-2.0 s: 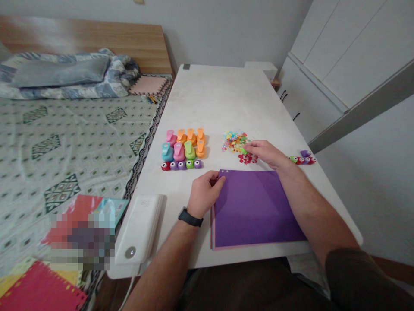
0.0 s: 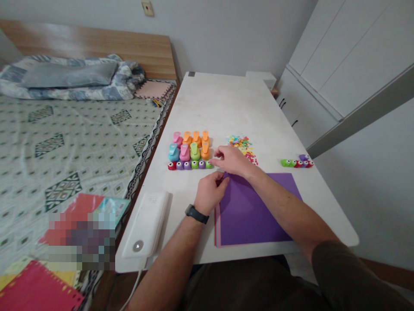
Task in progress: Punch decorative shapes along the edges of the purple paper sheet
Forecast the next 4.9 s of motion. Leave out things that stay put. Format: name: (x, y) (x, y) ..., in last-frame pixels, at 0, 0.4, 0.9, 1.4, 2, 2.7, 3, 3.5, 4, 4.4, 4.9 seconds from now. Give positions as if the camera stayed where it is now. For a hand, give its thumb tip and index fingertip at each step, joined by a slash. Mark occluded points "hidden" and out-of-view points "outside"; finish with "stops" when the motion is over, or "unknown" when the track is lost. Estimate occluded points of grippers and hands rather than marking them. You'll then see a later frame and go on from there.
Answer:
small purple craft punch: (303, 157) (304, 157) (305, 157) (298, 141) (245, 164) (239, 167) stops
right hand: (210, 161)/(215, 158) (268, 148)/(272, 143) (303, 156)/(308, 154) (297, 143)/(300, 137) (245, 171)/(242, 159) (238, 174)/(236, 166) stops

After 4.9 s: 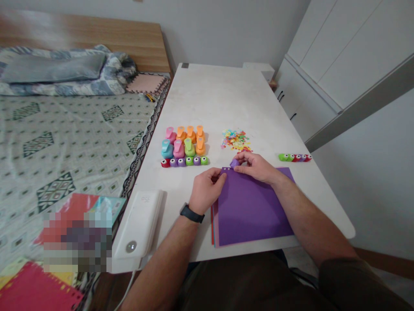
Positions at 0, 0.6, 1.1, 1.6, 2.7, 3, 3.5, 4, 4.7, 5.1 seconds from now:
left hand: (226, 175)/(226, 177) (227, 175)/(227, 177) (227, 175)/(228, 177) (227, 174)/(227, 176) (228, 175)/(228, 176) (228, 175)/(227, 176) (228, 175)/(228, 176) (230, 173)/(229, 178) (237, 175)/(231, 175) (237, 177)/(231, 178)
right hand: (235, 170)/(233, 162) (235, 175)/(231, 167) (235, 175)/(232, 168) (236, 175)/(233, 168) (233, 176)/(232, 169) (233, 175)/(232, 170) (233, 174)/(233, 171) (232, 175)/(232, 170) (235, 175)/(232, 172) (235, 173)/(234, 167)

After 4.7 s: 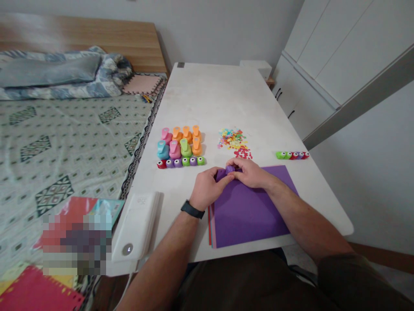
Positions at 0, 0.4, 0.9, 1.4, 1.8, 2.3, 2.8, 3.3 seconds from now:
small purple craft punch: (230, 169) (233, 166) (238, 154) (242, 151) stops
left hand: (233, 175)/(228, 175) (232, 177)/(227, 177) (227, 173)/(219, 184) stops
right hand: (231, 175)/(228, 172) (231, 172)/(230, 166) (238, 155)/(236, 153) (248, 144)/(238, 152) (244, 147)/(240, 149) stops

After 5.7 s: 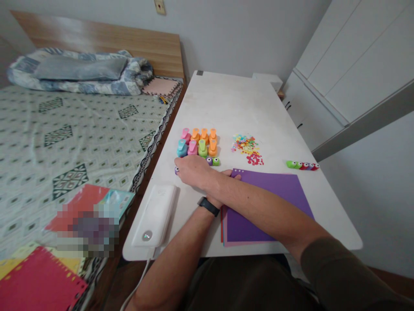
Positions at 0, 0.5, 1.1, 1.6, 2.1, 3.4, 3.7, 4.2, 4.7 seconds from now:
small green craft punch: (290, 164) (290, 164) (290, 164) (292, 163) (286, 158) (252, 165) (252, 166) (252, 168) (251, 170)
right hand: (178, 171)/(180, 169) (178, 170)/(182, 165) (243, 151)/(244, 145) (293, 164)/(292, 159) (285, 160)/(285, 157) (250, 172)/(249, 162) (251, 173)/(249, 163) (251, 175)/(249, 166) (250, 178)/(248, 168)

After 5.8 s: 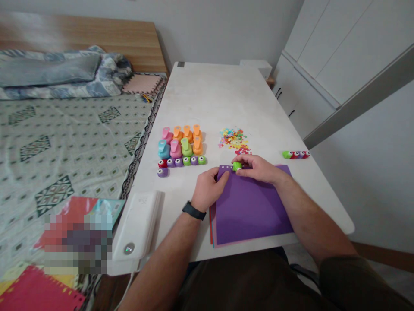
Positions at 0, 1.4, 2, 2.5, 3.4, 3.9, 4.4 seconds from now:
left hand: (228, 173)/(224, 182) (229, 173)/(225, 181) (229, 174)/(227, 181) (229, 173)/(226, 180) (229, 173)/(227, 181) (231, 173)/(228, 179) (241, 173)/(233, 176)

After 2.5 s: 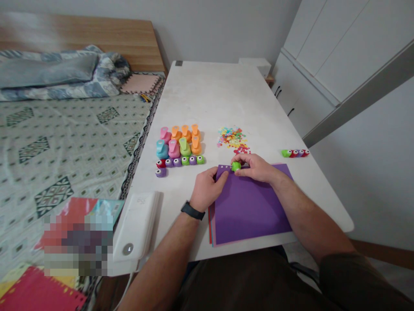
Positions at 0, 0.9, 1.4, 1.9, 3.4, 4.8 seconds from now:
small green craft punch: (236, 166) (236, 166) (236, 166) (236, 166) (235, 165) (246, 148)
left hand: (227, 173)/(225, 180) (228, 173)/(225, 180) (229, 173)/(227, 178) (239, 173)/(231, 175) (238, 173)/(232, 170) (231, 172)/(230, 171)
right hand: (236, 175)/(233, 167) (234, 175)/(233, 168) (234, 174)/(233, 167) (236, 174)/(233, 167) (237, 173)/(232, 166) (250, 141)/(241, 152)

